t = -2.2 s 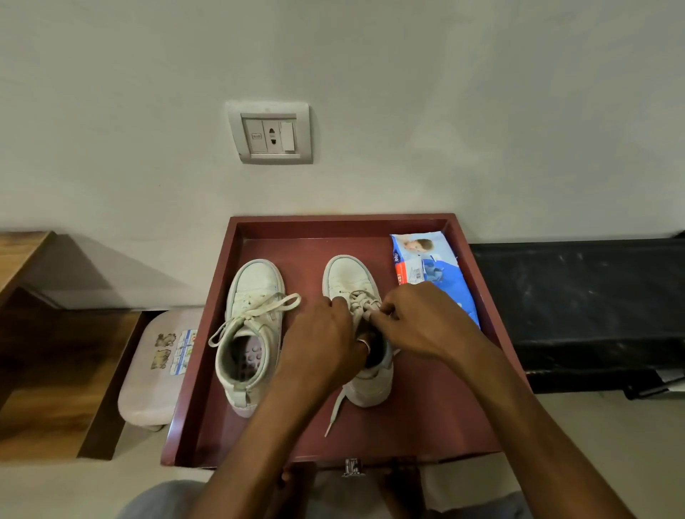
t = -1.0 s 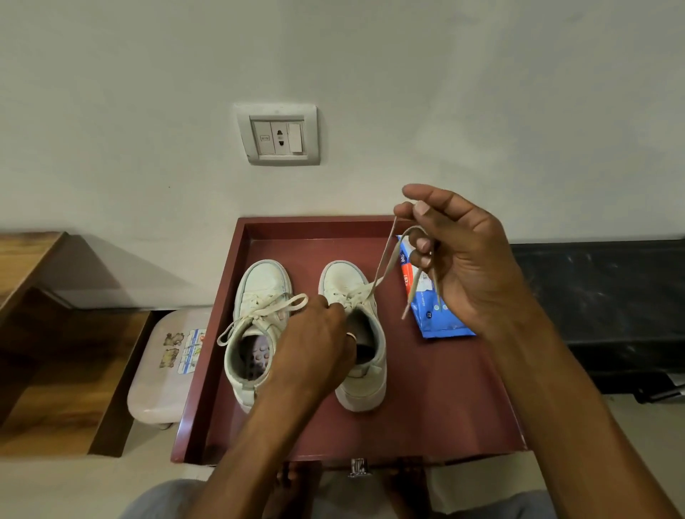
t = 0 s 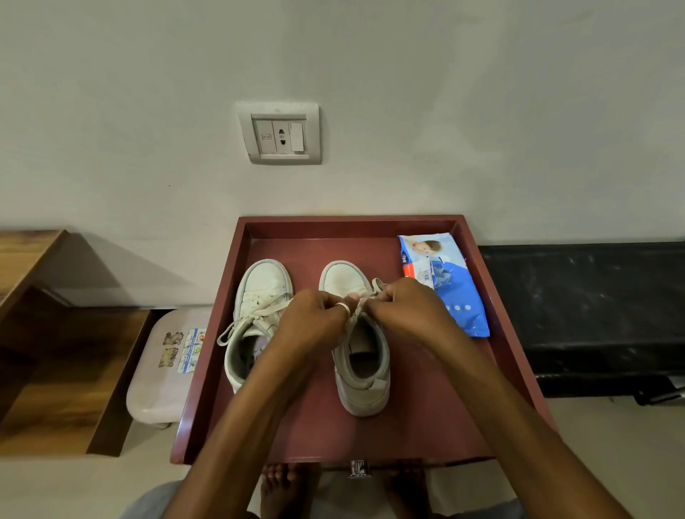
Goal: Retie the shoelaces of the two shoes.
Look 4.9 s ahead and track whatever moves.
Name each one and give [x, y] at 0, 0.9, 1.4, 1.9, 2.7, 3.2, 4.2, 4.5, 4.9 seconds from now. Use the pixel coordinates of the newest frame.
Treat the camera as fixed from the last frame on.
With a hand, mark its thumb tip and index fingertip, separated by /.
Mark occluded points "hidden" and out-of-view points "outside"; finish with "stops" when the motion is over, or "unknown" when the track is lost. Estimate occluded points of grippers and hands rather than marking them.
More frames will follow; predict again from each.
left hand: [352, 295]/[351, 322] [337, 233]/[348, 233] [365, 238]/[373, 212] [360, 253]/[357, 229] [348, 253]/[351, 235] [330, 244]/[330, 229] [234, 307]/[222, 298] [296, 283]/[308, 264] [336, 313]/[346, 306]
right hand: [363, 301]/[388, 322] [393, 217]/[376, 219] [381, 228]/[364, 247] [367, 232]/[376, 229] [340, 271]/[358, 255] [381, 218]/[370, 213] [455, 265]/[466, 291] [403, 273]/[392, 262] [371, 308]/[358, 310]

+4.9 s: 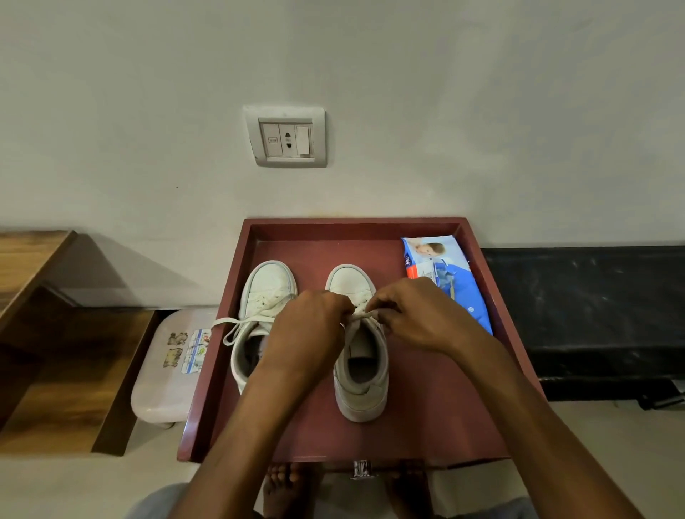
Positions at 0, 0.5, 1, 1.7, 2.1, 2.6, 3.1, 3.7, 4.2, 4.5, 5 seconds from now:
left hand: [341, 313]/[351, 307] [335, 319]/[341, 319] [358, 288]/[362, 297] [361, 291]/[362, 278] [361, 289]/[363, 275] [366, 296]/[369, 286] [372, 300]/[360, 298] [355, 321]/[367, 307] [362, 295]/[353, 297] [351, 290]/[353, 295] [352, 277]/[352, 292]
right hand: [376, 309]/[363, 311] [385, 312]/[379, 319] [372, 287]/[362, 293] [370, 288]/[368, 278] [374, 294]/[368, 281] [372, 294]/[364, 288] [371, 279]/[361, 292] [366, 286]/[354, 294] [357, 279]/[356, 289] [373, 300]/[354, 284] [372, 276]/[373, 283]

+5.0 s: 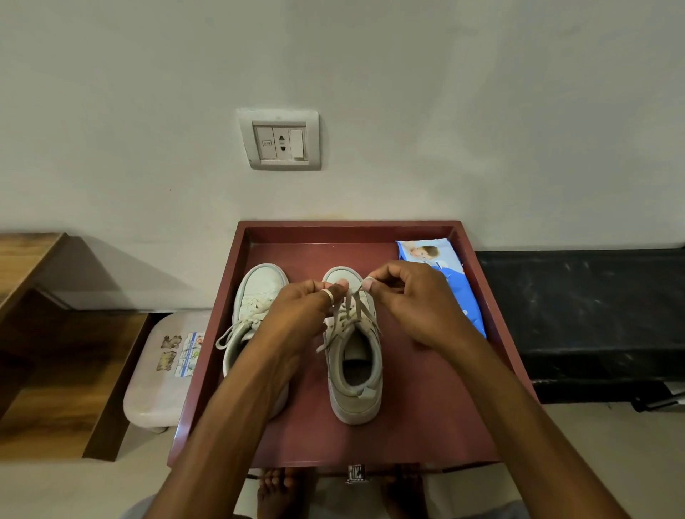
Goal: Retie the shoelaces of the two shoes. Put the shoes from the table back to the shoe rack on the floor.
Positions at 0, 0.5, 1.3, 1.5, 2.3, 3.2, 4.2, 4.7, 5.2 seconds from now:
white sneaker: [353, 344] [350, 341] [347, 343] [348, 343] [344, 341] [337, 319] outside outside outside
white sneaker: [247, 326] [247, 326] [247, 326] [247, 326] [240, 354] [110, 460] hidden outside outside
left hand: [345, 280]/[345, 296] [312, 307]/[306, 316] [327, 312]/[308, 324] [324, 307]/[306, 315] [279, 397]/[259, 373] [270, 391]/[273, 385] outside outside outside
right hand: [365, 280]/[366, 287] [407, 299]/[409, 310] [401, 301]/[407, 310] [400, 300]/[401, 293] [340, 397]/[342, 377] [317, 397]/[314, 382] outside outside outside

